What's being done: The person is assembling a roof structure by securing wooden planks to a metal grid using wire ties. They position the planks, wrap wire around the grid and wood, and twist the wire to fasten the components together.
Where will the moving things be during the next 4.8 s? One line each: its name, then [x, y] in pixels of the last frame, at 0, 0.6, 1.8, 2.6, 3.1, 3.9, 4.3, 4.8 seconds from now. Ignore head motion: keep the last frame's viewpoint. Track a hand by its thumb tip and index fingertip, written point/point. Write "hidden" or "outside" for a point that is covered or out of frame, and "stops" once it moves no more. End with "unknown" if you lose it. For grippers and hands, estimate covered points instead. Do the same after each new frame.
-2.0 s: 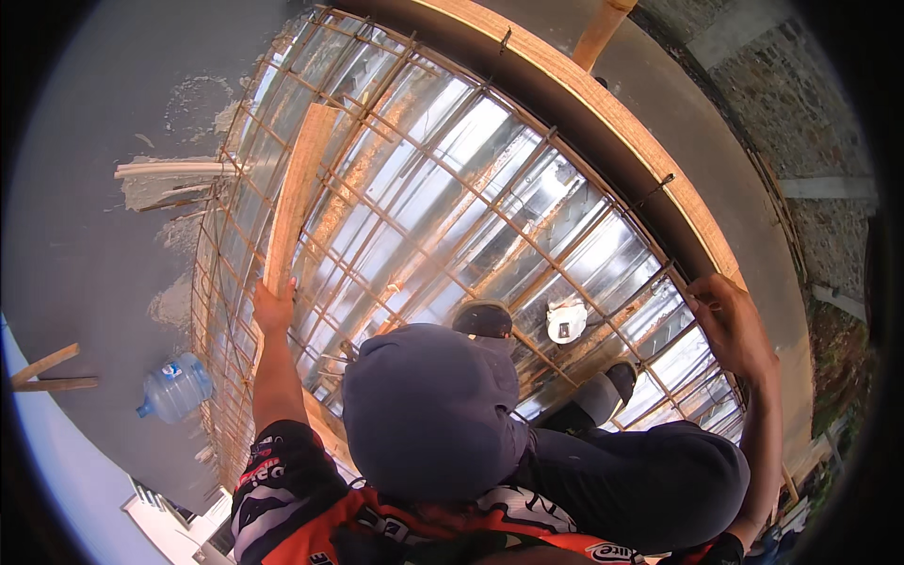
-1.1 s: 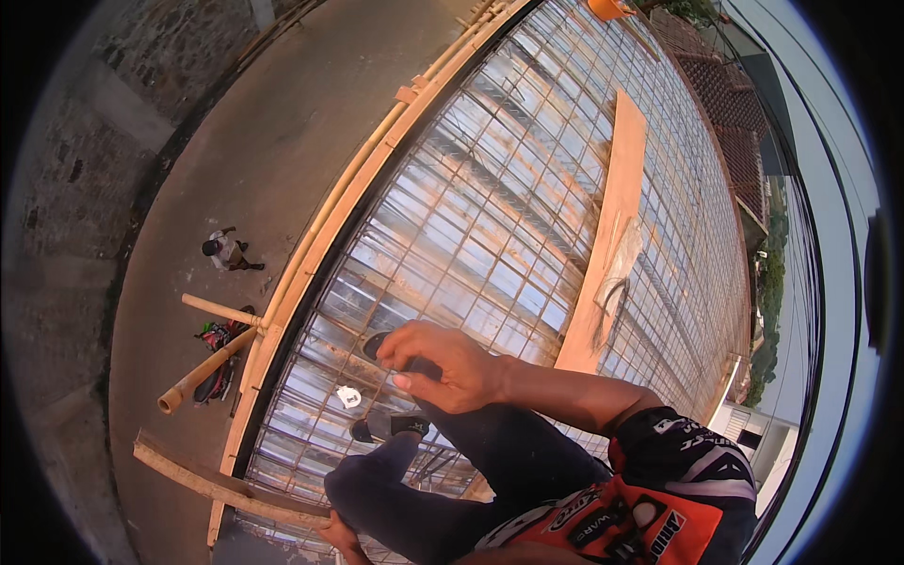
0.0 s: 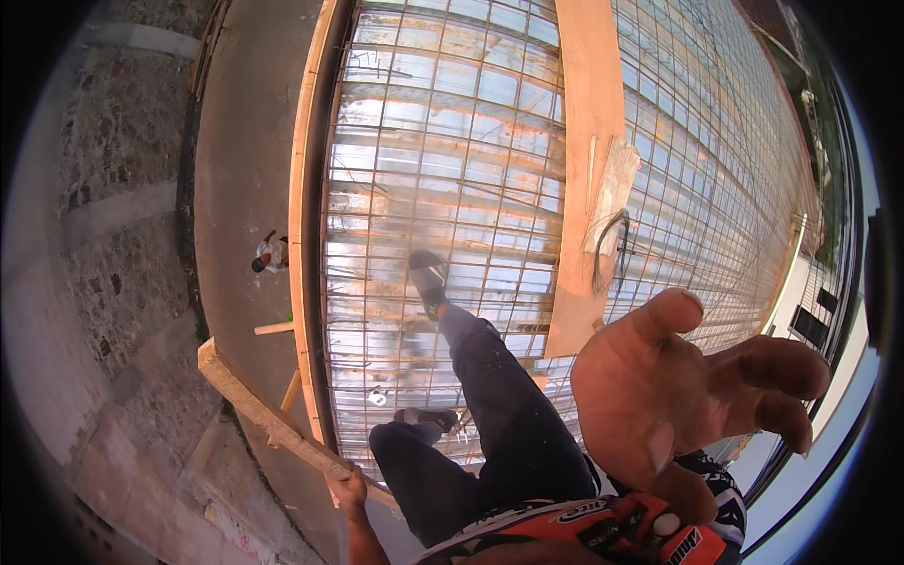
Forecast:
long wooden plank: [304, 446] [323, 281] outside outside outside outside outside outside
left hand: [356, 466]/[346, 461] [373, 348]/[347, 336] outside outside outside outside outside outside
right hand: [659, 468]/[714, 391] [549, 256]/[544, 245] outside outside outside unknown

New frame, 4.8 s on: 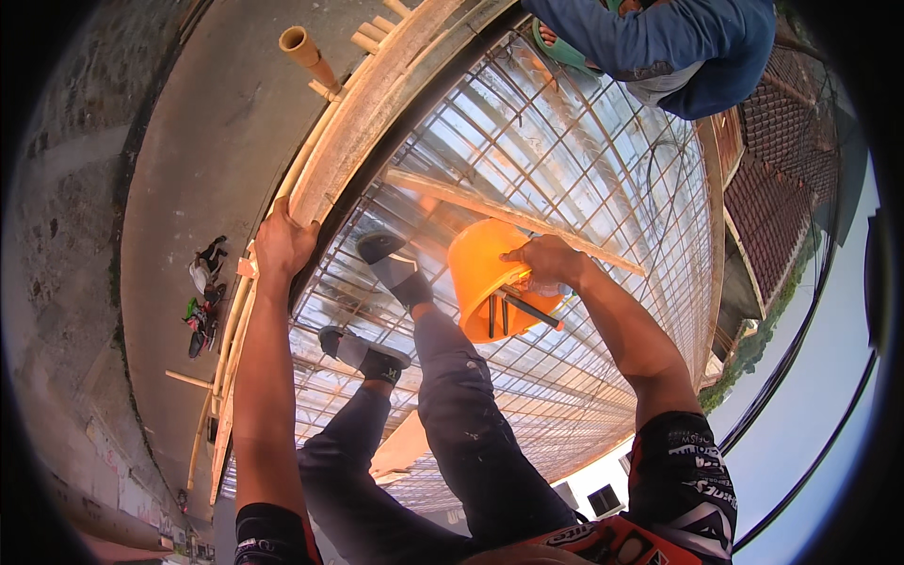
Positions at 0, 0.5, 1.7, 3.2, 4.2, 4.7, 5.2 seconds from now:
long wooden plank: [328, 153] [371, 73] [402, 75] [410, 75] stops
orange bucket with tools: [504, 280] [584, 242] [557, 153] stops
left hand: [312, 224]/[285, 199] [389, 85]/[347, 83] [392, 66]/[373, 72] [365, 128]/[358, 125] [368, 129]/[353, 138] [366, 128]/[352, 139] [367, 128]/[355, 131]
right hand: [535, 281]/[506, 258] [613, 251]/[590, 216] [392, 39]/[424, 33] [441, 28]/[449, 23] [436, 39]/[449, 37] unknown

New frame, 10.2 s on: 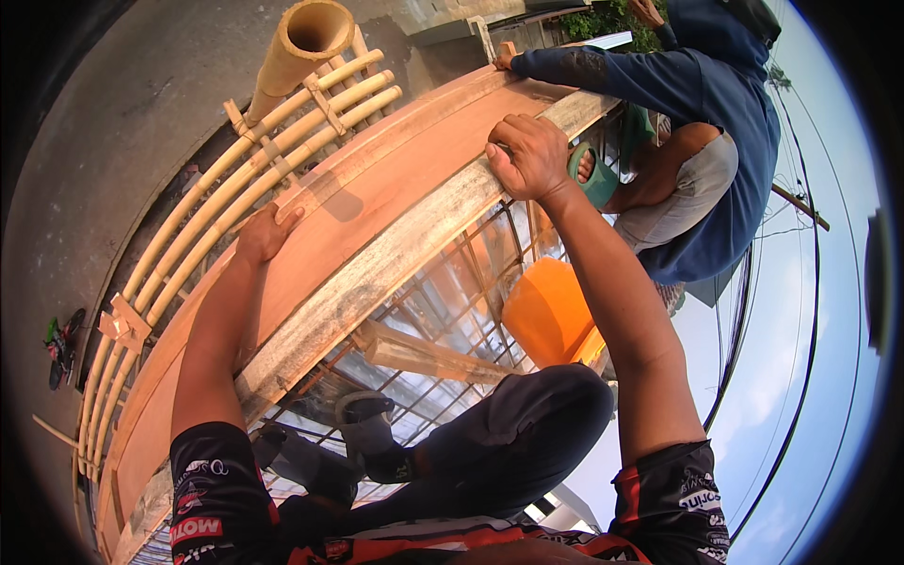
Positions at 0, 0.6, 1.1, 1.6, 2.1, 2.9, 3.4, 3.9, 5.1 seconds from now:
long wooden plank: [374, 147] [375, 145] [377, 144] [362, 162] [356, 163] [329, 185] [264, 235] [279, 220] [336, 174]
left hand: [301, 210]/[274, 212] [303, 211]/[273, 208] [303, 211]/[275, 208] [311, 206]/[282, 209] [309, 205]/[282, 210] [274, 229]/[261, 220] [255, 246]/[234, 232] [261, 242]/[239, 235] [257, 253]/[236, 245]
right hand: [487, 147]/[501, 146] [488, 147]/[501, 147] [490, 148]/[503, 147] [500, 143]/[505, 140] [501, 139]/[503, 133] [509, 126]/[508, 120] unknown

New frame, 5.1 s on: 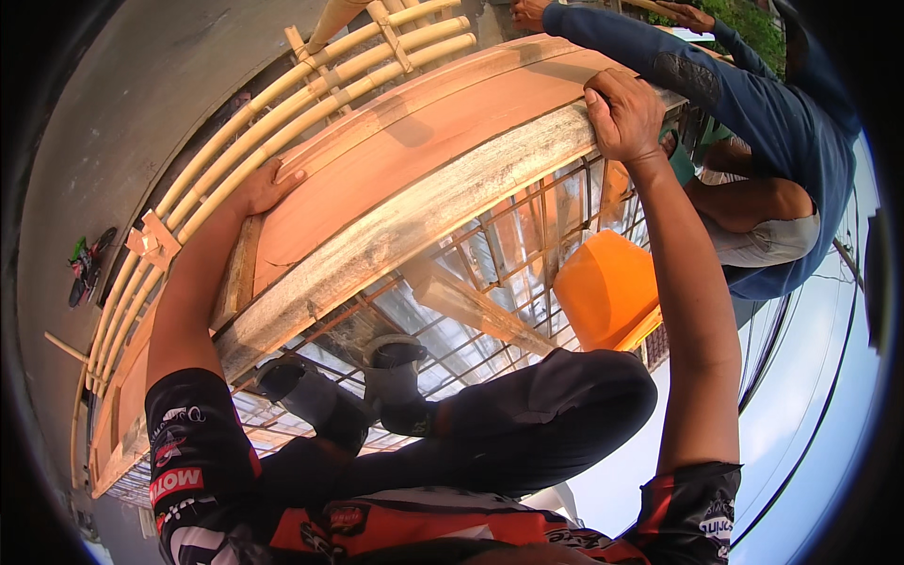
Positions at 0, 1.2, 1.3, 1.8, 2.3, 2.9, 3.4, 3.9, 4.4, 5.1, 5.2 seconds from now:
long wooden plank: [403, 105] [401, 103] [400, 104] [398, 104] [396, 105] [393, 108] [395, 107] [392, 106] [390, 111] [371, 124] [373, 121]
right hand: [588, 91]/[596, 93] [588, 89]/[596, 93] [589, 90]/[597, 94] [588, 90]/[597, 93] [591, 90]/[599, 97] [592, 87]/[599, 91] [589, 88]/[597, 92] [590, 90]/[598, 94] [602, 87]/[602, 90] [615, 83]/[607, 84] [614, 84]/[605, 85]

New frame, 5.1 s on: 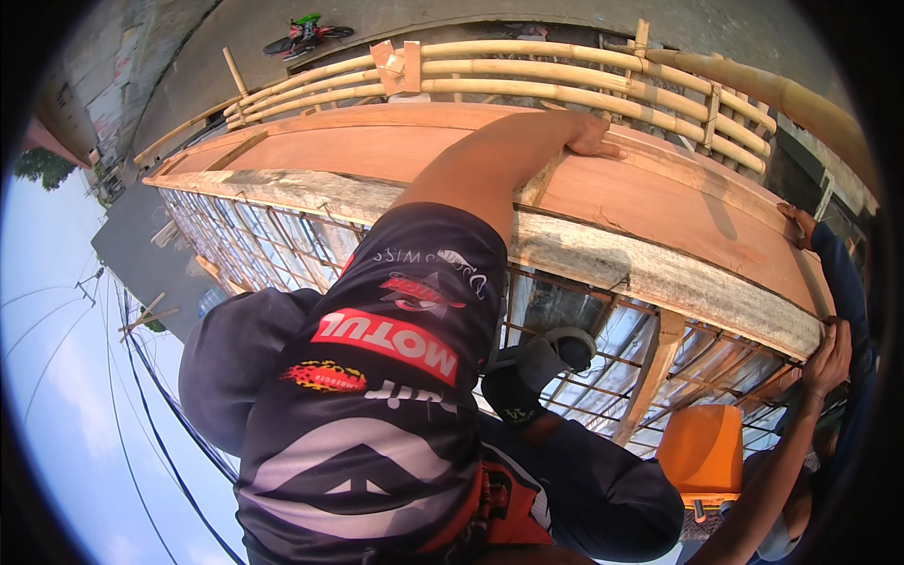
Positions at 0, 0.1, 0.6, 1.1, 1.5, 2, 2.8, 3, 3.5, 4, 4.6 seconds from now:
long wooden plank: [685, 171] [687, 171] [702, 180] [713, 181] [710, 191] [710, 191] hidden hidden hidden hidden hidden
left hand: [626, 160]/[601, 131] [627, 158]/[602, 130] [619, 154]/[595, 127] [617, 155]/[594, 130] [603, 130]/[587, 106] [437, 42]/[419, 13] [341, 402]/[356, 392] [315, 399]/[331, 388] [252, 389]/[252, 379] [236, 371]/[242, 367] [244, 362]/[248, 359]
right hand: [837, 327]/[832, 320] [837, 327]/[831, 320] [831, 323]/[829, 325] [830, 322]/[829, 324] [831, 319]/[829, 323] [825, 300]/[822, 305] [831, 276]/[833, 267] [820, 256]/[825, 252] [717, 38]/[720, 34] [242, 378]/[242, 364] [186, 363]/[183, 350]

